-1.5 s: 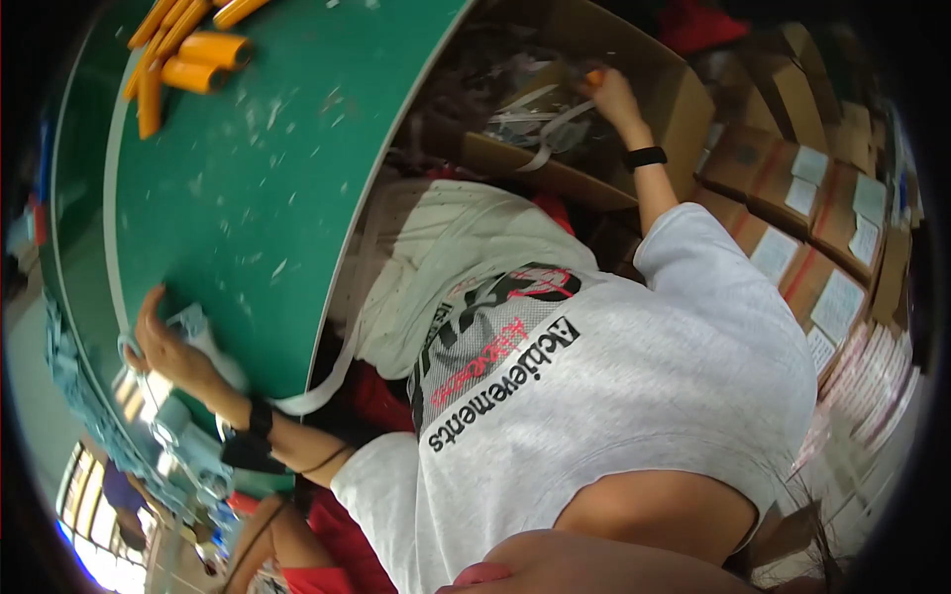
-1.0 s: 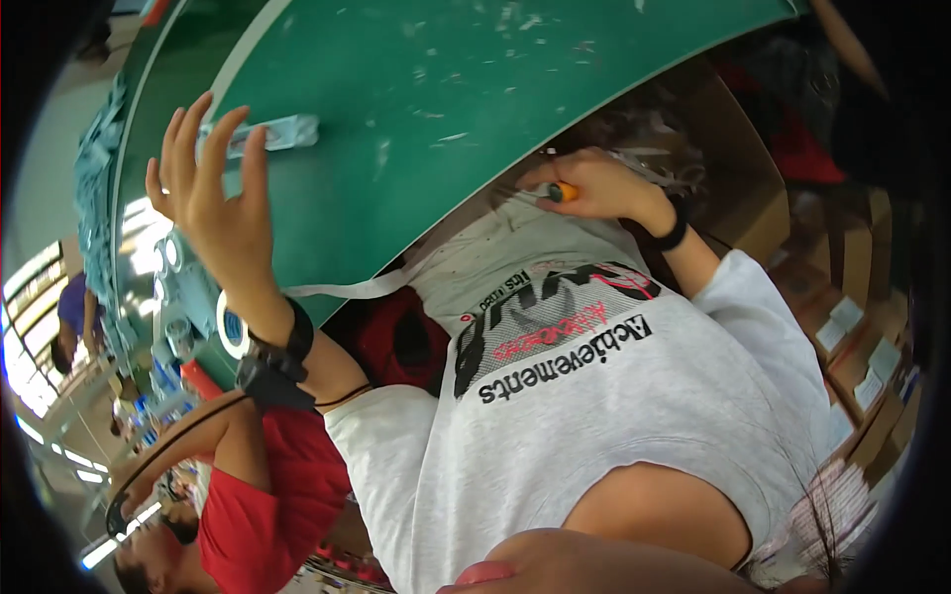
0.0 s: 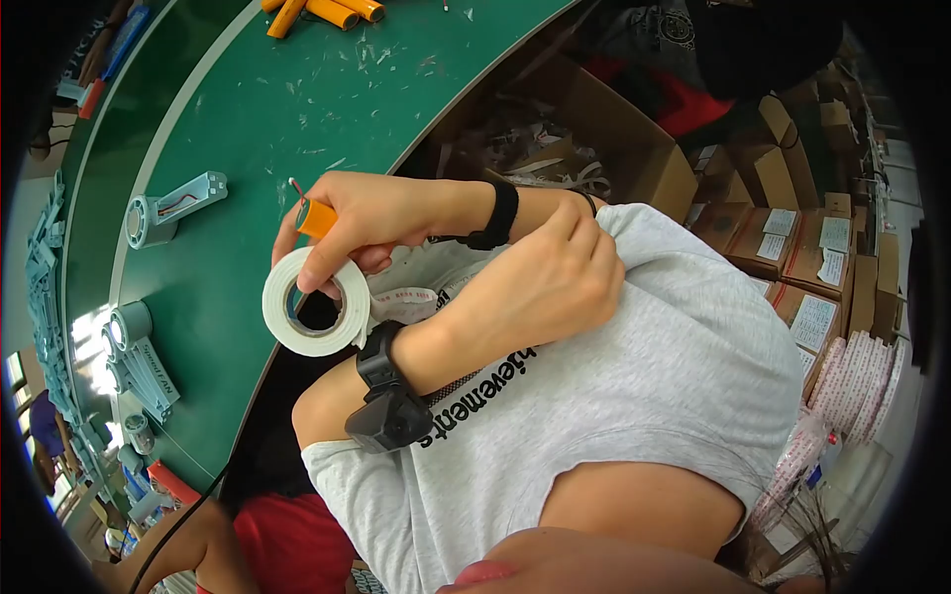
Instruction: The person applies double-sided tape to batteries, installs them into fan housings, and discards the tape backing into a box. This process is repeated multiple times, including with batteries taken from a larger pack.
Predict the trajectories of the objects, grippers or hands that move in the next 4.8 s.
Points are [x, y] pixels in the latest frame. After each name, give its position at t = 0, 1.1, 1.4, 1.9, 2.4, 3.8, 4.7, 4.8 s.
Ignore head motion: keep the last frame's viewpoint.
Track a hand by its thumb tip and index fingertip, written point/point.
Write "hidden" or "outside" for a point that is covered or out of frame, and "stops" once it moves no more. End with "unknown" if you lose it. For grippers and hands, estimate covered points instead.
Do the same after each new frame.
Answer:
white double-sided tape roll: [315, 301] [217, 118] [155, 142] [172, 184] [245, 166] [321, 131] stops
orange battery: [318, 220] [354, 83] [384, 177] [638, 43] [241, 111] [142, 180] hidden hidden
left hand: [572, 268]/[576, 250] [214, 104]/[195, 72] [142, 127]/[132, 121] [154, 187]/[133, 153] [221, 171]/[218, 108] [192, 209]/[179, 203] [155, 203]/[152, 202] [157, 204]/[153, 203]
right hand: [306, 287]/[291, 275] [292, 64]/[282, 98] [385, 235]/[362, 241] [614, 1]/[598, 0] [236, 124]/[240, 126] [171, 193]/[143, 194] [194, 210]/[162, 214] [192, 214]/[160, 218]

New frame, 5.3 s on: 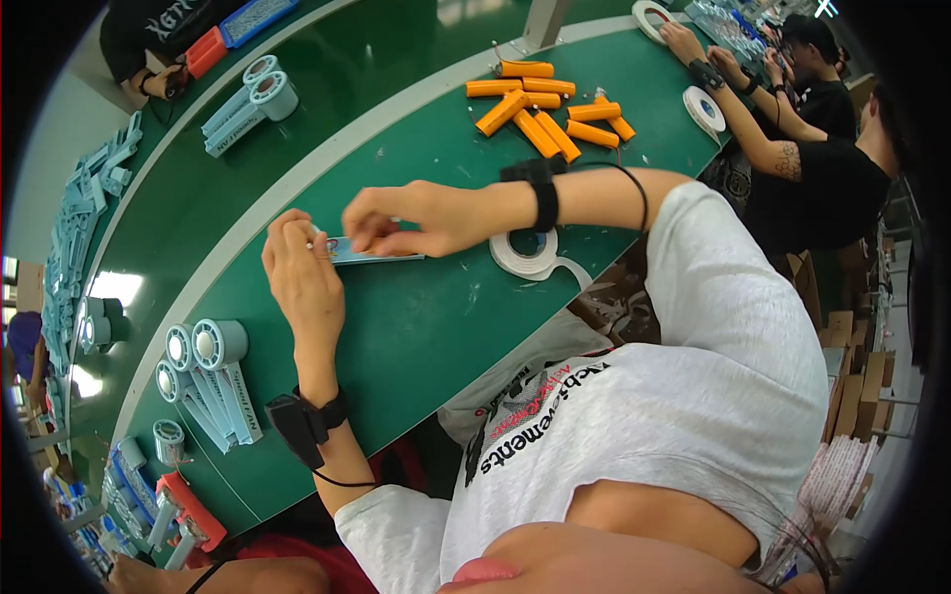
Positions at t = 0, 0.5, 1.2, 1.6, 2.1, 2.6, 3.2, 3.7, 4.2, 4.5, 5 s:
white double-sided tape roll: [523, 247] [523, 247] [523, 247] [523, 247] [523, 247] [523, 247] [523, 247] [523, 247] [489, 246] [497, 280] [378, 227]
orange battery: hidden hidden [360, 256] [379, 249] hidden hidden [665, 44] hidden hidden hidden hidden
light blue fan housing: [349, 249] [337, 254] [349, 253] [355, 253] [359, 47] [482, 23] [671, 41] [671, 41] hidden hidden hidden
orange battery: [593, 135] [593, 135] [593, 135] [593, 135] [593, 135] [593, 135] [593, 135] [562, 126] [587, 185] [534, 251] [554, 260]
light blue fan housing: [257, 110] [257, 110] [257, 110] [257, 110] [257, 110] [377, 37] [270, 315] [357, 330] stops
light blue fan housing: [242, 91] [242, 91] [242, 91] [242, 91] [242, 91] [352, 22] [232, 304] [315, 339] stops
right hand: [380, 254]/[351, 236] [383, 257]/[355, 247] [382, 257]/[357, 254] [386, 245]/[357, 219] [406, 94]/[395, 79] outside [649, 106]/[594, 109] [564, 133]/[571, 120] [597, 179]/[582, 184] [530, 260]/[529, 241] [539, 295]/[545, 288]

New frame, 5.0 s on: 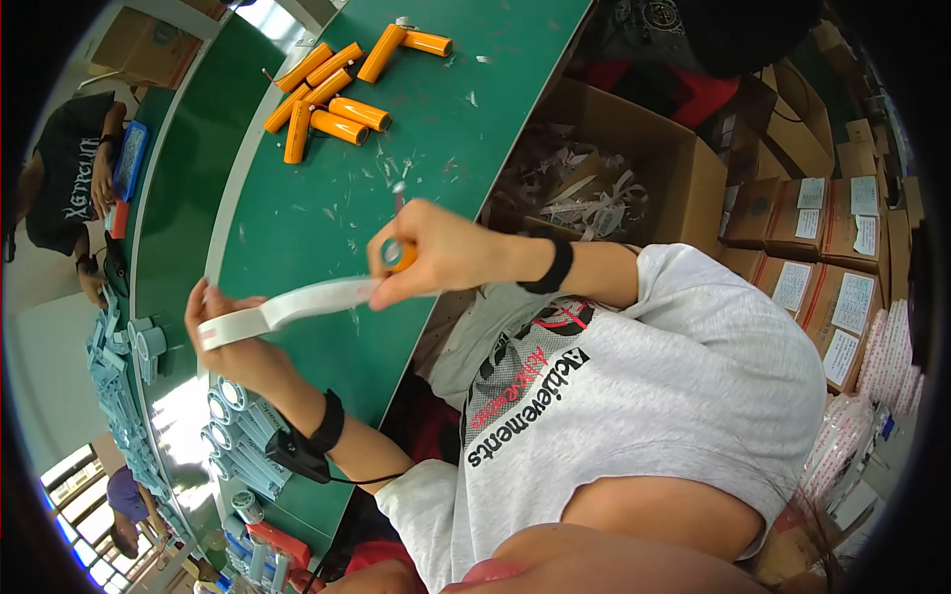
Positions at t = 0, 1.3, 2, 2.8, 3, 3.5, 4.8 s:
white double-sided tape roll: [235, 325] [351, 252] stops
orange battery: [398, 254] [409, 52] [399, 287] [352, 351] [366, 342] hidden hidden
light blue fan housing: [257, 408] [257, 408] [353, 342] [340, 355] [332, 359] [311, 370] [342, 369]
left hand: [214, 286]/[210, 276] [326, 247]/[286, 215] [310, 347]/[284, 330] [363, 346]/[347, 341] [360, 346]/[344, 345] [313, 340]/[312, 344] [316, 338]/[317, 337]
right hand: [382, 309]/[398, 290] [430, 33]/outside [384, 265]/[373, 250] [398, 349]/[383, 357] [411, 345]/[392, 351] [392, 352]/[349, 342] [406, 339]/[365, 319]

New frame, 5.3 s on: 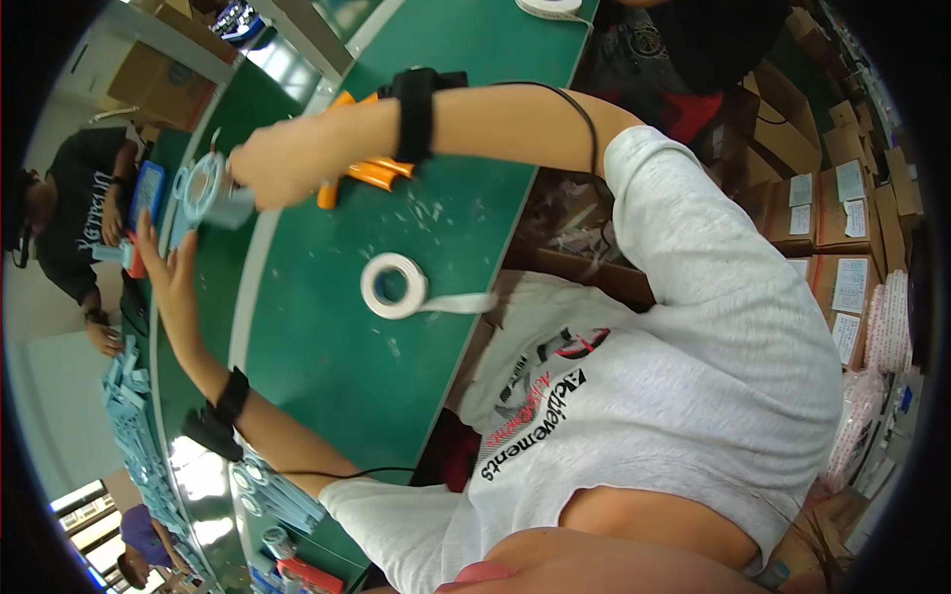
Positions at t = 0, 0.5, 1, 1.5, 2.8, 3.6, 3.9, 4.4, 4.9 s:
white double-sided tape roll: [394, 285] [394, 285] [394, 285] [394, 285] [339, 309] [384, 311] [394, 308] [425, 291] [415, 256]
light blue fan housing: [220, 193] [250, 90] [303, 46] [303, 46] hidden hidden hidden hidden hidden
orange battery: [396, 116] [396, 116] [395, 117] [459, 209] [499, 298] [452, 262] [400, 260] [481, 77] [447, 221]
light blue fan housing: [202, 225] [210, 183] [237, 327] [325, 279] [325, 279] [325, 279] [325, 279] [325, 279] [337, 300]
light blue fan housing: [183, 226] [189, 188] [207, 338] [282, 321] stops
left hand: [190, 237]/[154, 219] [219, 220]/[188, 226] [258, 364]/[220, 380] [395, 279]/[351, 243] [325, 304]/[315, 284] [359, 311]/[351, 288] [368, 307]/[361, 283] [420, 285]/[386, 267] [323, 272]/[297, 239]
right hand: [265, 208]/[261, 191] [271, 101]/[272, 99] [388, 110]/[376, 106] [446, 204]/[445, 196] [490, 318]/[485, 300] [419, 235]/[399, 256] [389, 270]/[385, 273] [489, 47]/[451, 43] [437, 237]/[408, 202]

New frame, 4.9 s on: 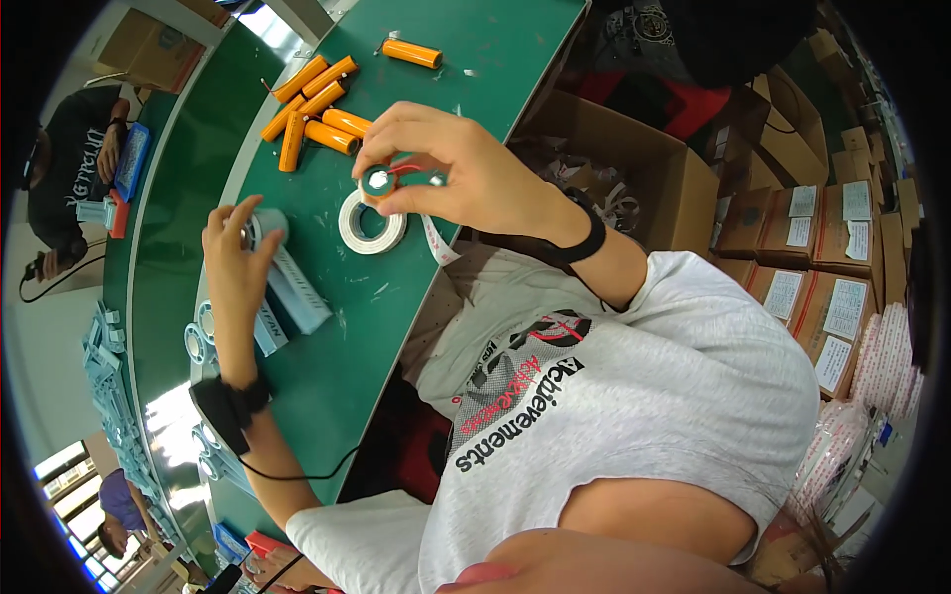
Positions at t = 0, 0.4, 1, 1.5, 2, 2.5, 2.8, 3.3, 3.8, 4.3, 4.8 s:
white double-sided tape roll: [371, 221] [371, 221] [371, 221] [371, 221] [371, 221] [371, 221] [371, 221] [371, 221] [371, 221] [371, 221] [289, 260]
orange battery: [379, 183] [359, 267] hidden hidden hidden [316, 299] [289, 250] [251, 168] [226, 95] stops
light blue fan housing: [282, 263] [344, 295] [317, 301] [306, 302] [302, 292] [315, 297] [309, 290] [177, 232] [231, 87] stops
orange battery: [348, 123] [348, 123] [348, 123] [348, 123] [348, 123] [348, 123] [348, 123] [330, 127] [373, 166] [423, 173] [487, 241]
left hand: [280, 233]/[259, 198] [335, 312]/[319, 281] [324, 289]/[317, 288] [308, 272]/[308, 270] [308, 271]/[308, 271] [315, 281]/[311, 272] [312, 309]/[304, 268] [176, 235]/[156, 229] [347, 173]/[334, 138] [344, 195]/[335, 177] [274, 258]/[273, 249]
right hand: [384, 202]/[351, 162] [377, 281]/[337, 225] [391, 310]/[353, 310] [368, 300]/[344, 307] [364, 305]/[341, 310] [399, 302]/[371, 286] [374, 293]/[363, 271] [351, 145]/[355, 130] [378, 199]/[363, 161] [405, 231]/[403, 199] [471, 261]/[485, 238]

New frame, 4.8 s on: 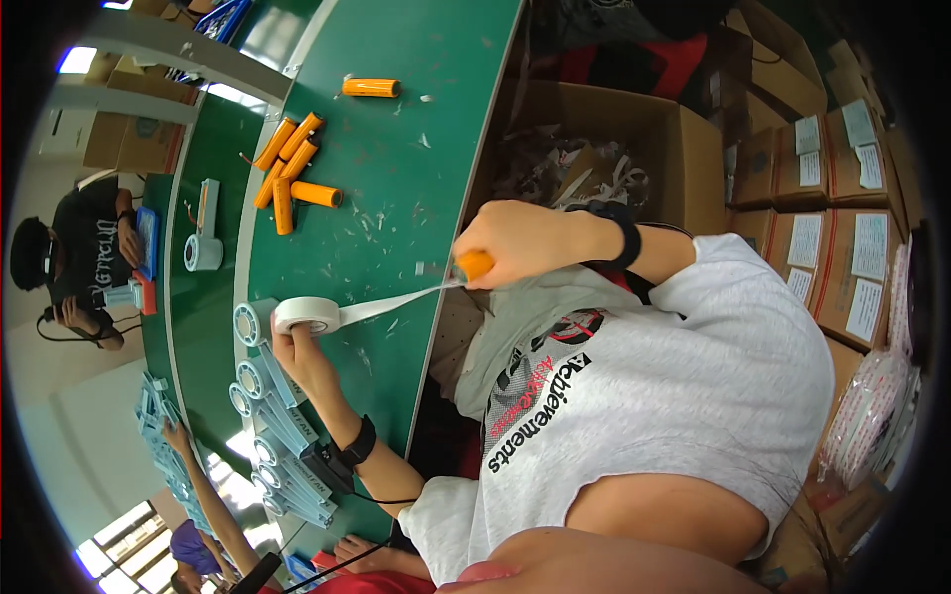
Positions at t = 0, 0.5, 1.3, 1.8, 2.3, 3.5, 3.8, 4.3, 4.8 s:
white double-sided tape roll: [306, 316] [337, 313] [370, 289] stops
orange battery: [474, 264] [337, 276] [368, 214] [372, 322] [345, 391] [355, 374] [354, 379] [349, 380] hidden
light blue fan housing: [262, 336] [262, 336] [262, 336] [360, 370] [335, 375] [332, 386] [331, 385] [343, 376] [329, 385]
left hand: [294, 316]/[291, 308] [322, 307]/[309, 292] [289, 300]/[234, 281] [326, 374]/[302, 349] [354, 382]/[343, 370] [322, 370]/[321, 373] [325, 370]/[322, 373] [328, 371]/[323, 372] [328, 379]/[326, 380]
right hand: [464, 286]/[475, 261] [331, 294]/[334, 287] [371, 203]/[355, 174] [390, 316]/[369, 305] [366, 381]/[349, 382] [378, 360]/[354, 365] [374, 374]/[334, 381] [397, 363]/[327, 368] [386, 363]/[351, 371]

